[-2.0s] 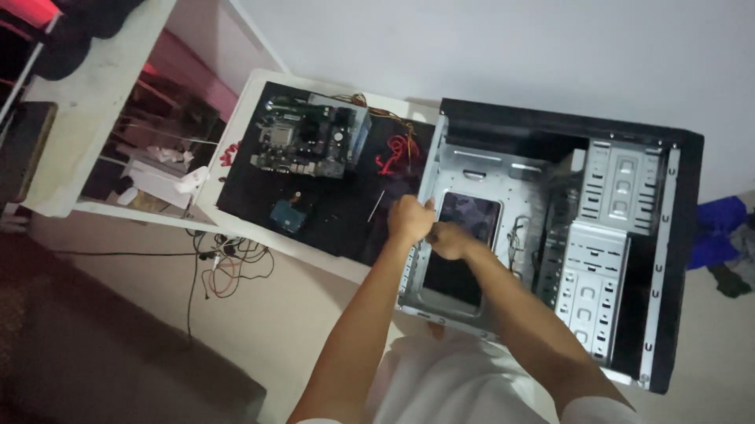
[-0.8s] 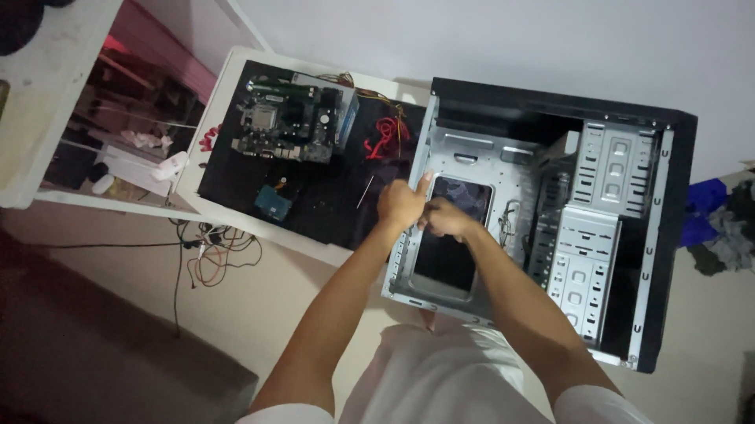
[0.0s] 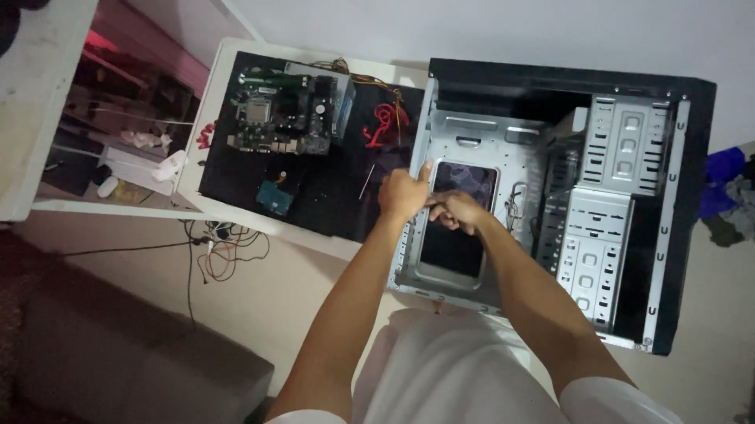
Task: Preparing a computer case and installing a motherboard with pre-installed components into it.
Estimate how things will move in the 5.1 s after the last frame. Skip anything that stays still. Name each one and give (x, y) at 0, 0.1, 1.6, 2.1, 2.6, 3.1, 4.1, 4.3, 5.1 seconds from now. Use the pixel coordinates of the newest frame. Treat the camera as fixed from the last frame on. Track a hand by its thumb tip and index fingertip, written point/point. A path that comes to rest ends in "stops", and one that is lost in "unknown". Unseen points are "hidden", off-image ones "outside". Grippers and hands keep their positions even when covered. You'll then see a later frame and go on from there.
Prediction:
left hand: (426, 166)/(414, 183) (426, 167)/(412, 183) (423, 179)/(412, 190) (426, 177)/(416, 192) (428, 187)/(423, 190) (428, 187)/(426, 190) (430, 186)/(422, 198) stops
right hand: (434, 196)/(430, 210) (429, 196)/(428, 222) (415, 212)/(415, 236) (427, 195)/(422, 230) (421, 199)/(418, 240) (421, 200)/(415, 240) (422, 201)/(420, 241) (421, 201)/(420, 240) (420, 207)/(421, 239)

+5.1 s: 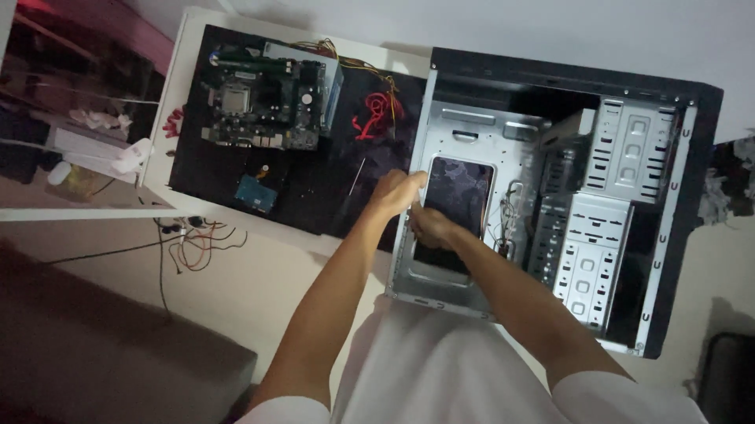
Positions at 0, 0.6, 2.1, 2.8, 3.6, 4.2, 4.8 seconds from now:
small metal I/O shield plate: hidden hidden (424, 187) (425, 181) (427, 171) (425, 165) (426, 158)
left hand: (428, 184)/(420, 200) (430, 139)/(423, 146) (428, 151)/(418, 168) stops
right hand: (412, 202)/(414, 234) (429, 204)/(427, 211) (416, 202)/(409, 190) (419, 192)/(418, 162) (424, 182)/(417, 154) (431, 173)/(423, 148) (428, 163)/(424, 134)

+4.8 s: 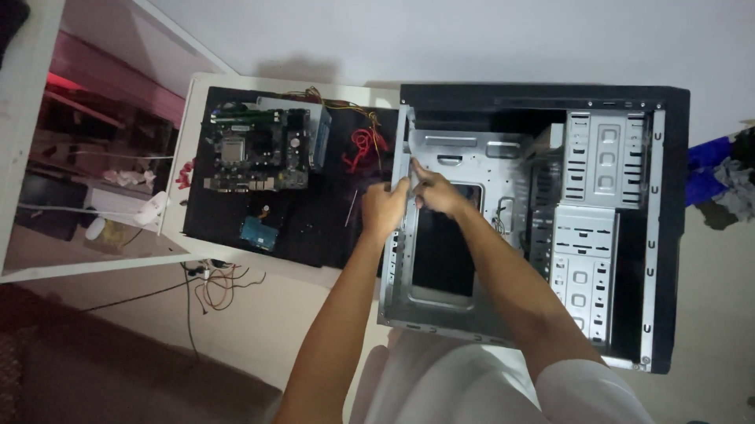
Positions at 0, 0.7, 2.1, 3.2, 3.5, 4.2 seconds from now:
small metal I/O shield plate: (414, 184) (411, 187) (414, 202) (412, 214) (413, 218) hidden
right hand: (416, 188)/(410, 162) (412, 195)/(410, 169) (418, 220)/(411, 197) (416, 235)/(409, 207) (414, 241)/(408, 218) (424, 241)/(422, 221)

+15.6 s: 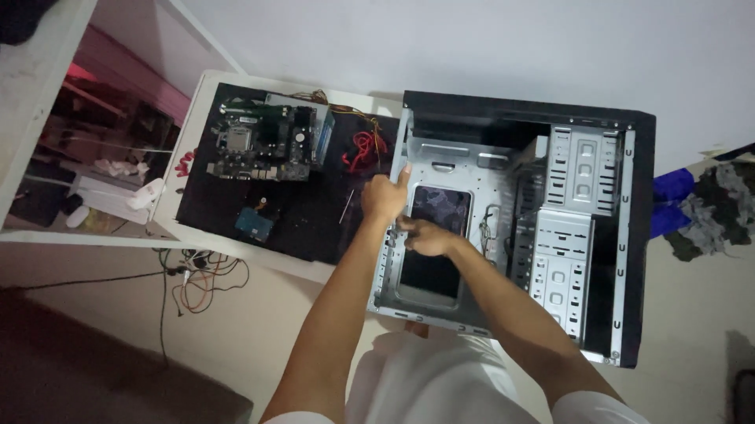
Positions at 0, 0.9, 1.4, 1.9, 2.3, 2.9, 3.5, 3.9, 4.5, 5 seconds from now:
right hand: (405, 244)/(400, 223) (398, 249)/(394, 240) (397, 248)/(395, 249) (395, 251)/(396, 253) (399, 247)/(396, 246) (401, 256)/(396, 249) (403, 254)/(396, 241) (399, 260)/(396, 240) (399, 269)/(399, 240) (402, 266)/(399, 241)

